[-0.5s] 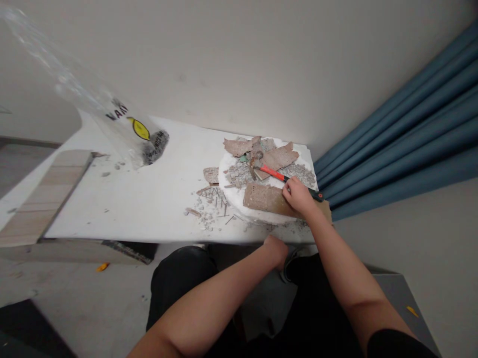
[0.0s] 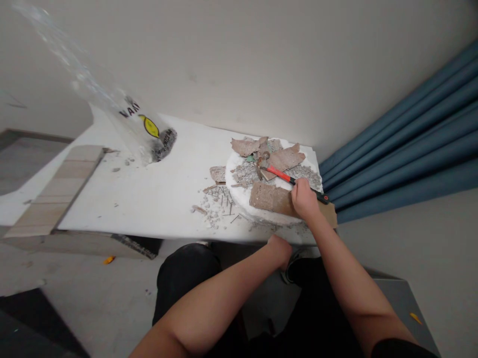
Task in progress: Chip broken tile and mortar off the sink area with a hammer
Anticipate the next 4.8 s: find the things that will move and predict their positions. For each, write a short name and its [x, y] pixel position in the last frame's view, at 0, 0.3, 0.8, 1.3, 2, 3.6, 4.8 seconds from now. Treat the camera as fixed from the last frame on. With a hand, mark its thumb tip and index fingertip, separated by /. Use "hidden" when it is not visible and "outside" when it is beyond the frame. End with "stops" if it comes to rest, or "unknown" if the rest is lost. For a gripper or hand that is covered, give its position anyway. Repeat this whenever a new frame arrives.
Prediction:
right hand: [294, 188]/[290, 187] [252, 215]/[253, 217] [292, 193]/[291, 195] [292, 192]/[292, 190] [292, 192]/[291, 193] [256, 200]/[255, 194] [294, 191]/[294, 191]

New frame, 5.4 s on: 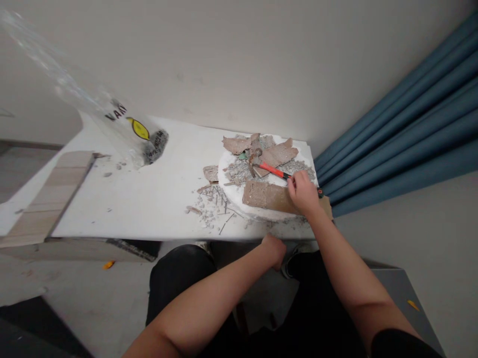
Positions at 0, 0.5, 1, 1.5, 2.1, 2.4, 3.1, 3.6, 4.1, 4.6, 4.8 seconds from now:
claw hammer with red and black handle: [282, 175] [282, 175] [282, 175] [282, 175] [282, 175] [282, 175] [282, 175] [282, 175] [281, 174] [299, 167] [308, 184]
left hand: [279, 271]/[280, 256] [266, 276]/[270, 259] [222, 230]/[220, 226] [222, 226]/[220, 219] [216, 216]/[210, 209] [231, 197]/[229, 196] [272, 182]/[266, 188] [272, 183]/[265, 189] stops
right hand: [288, 181]/[287, 183] [254, 193]/[254, 189] [302, 191]/[300, 192] [320, 201]/[317, 201] [318, 196]/[316, 198] [313, 192]/[312, 194] [310, 192]/[310, 193] [310, 192]/[310, 194] [295, 187]/[297, 180] [309, 187]/[309, 184] [316, 213]/[312, 197]

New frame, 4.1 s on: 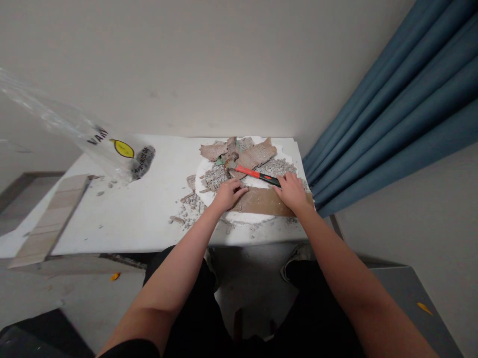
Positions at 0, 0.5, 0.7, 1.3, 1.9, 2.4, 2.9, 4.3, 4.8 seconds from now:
claw hammer with red and black handle: [258, 175] [269, 166] [275, 184] [274, 197] [273, 196] [268, 206] [268, 202] [264, 207] [269, 205]
left hand: [248, 189]/[244, 193] [248, 189]/[246, 193] [249, 189]/[246, 193] [249, 189]/[245, 193] [249, 189]/[245, 194] [249, 189]/[244, 194] [249, 189]/[243, 195] [250, 205]/[243, 184] [250, 205]/[244, 184]
right hand: [274, 187]/[277, 179] [283, 186]/[286, 183] [288, 213]/[285, 197] [291, 235]/[285, 210] [289, 235]/[282, 211] [288, 236]/[279, 212] [288, 236]/[279, 212] [284, 239]/[276, 217] [285, 238]/[278, 217]

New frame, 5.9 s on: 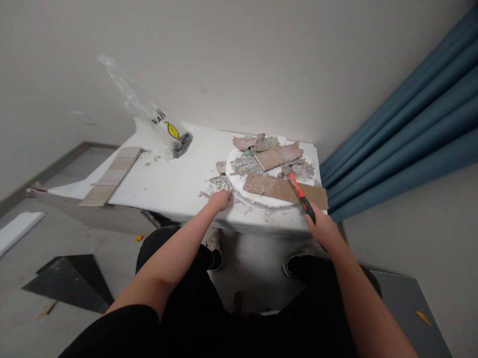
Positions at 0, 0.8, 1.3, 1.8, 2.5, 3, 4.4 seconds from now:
claw hammer with red and black handle: [298, 191] [294, 192] [295, 191] [295, 192] [291, 188] stops
left hand: [229, 203]/[229, 202] [248, 182]/[244, 185] [270, 176]/[266, 178] [270, 176]/[267, 178] [270, 178]/[268, 168] stops
right hand: [307, 216]/[306, 203] [299, 215]/[297, 215] [301, 215]/[299, 214] [301, 215]/[300, 213] [300, 212]/[294, 207] stops

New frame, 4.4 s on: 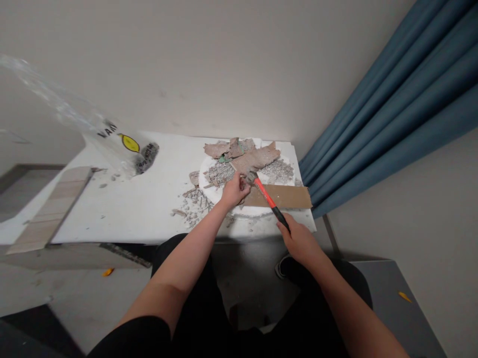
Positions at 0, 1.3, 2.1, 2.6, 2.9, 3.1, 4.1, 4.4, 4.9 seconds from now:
claw hammer with red and black handle: [268, 199] [270, 202] [270, 202] [271, 200] [276, 199] [277, 198] [277, 198] [281, 190] [274, 196]
left hand: [249, 188]/[246, 176] [207, 192]/[204, 191] [205, 210]/[203, 208] [249, 187]/[249, 188] [254, 186]/[251, 188] [251, 181]/[250, 185] [253, 184]/[252, 186] [252, 186]/[248, 174] [252, 187]/[250, 173]

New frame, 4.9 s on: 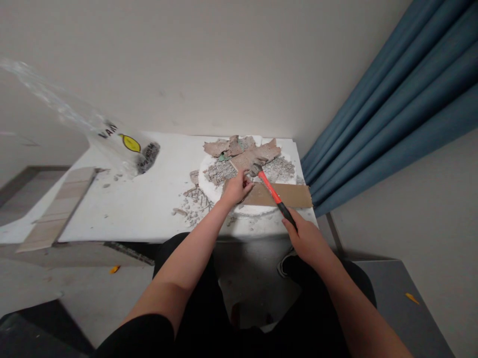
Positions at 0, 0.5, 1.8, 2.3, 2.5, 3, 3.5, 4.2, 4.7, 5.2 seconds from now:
left hand: [252, 184]/[250, 170] [252, 185]/[250, 171] [248, 186]/[246, 165] [244, 181]/[245, 164] [240, 178]/[240, 162] [202, 176]/[199, 169] [215, 214]/[209, 214] [212, 209]/[213, 209] [234, 185]/[235, 185] [258, 180]/[258, 182]

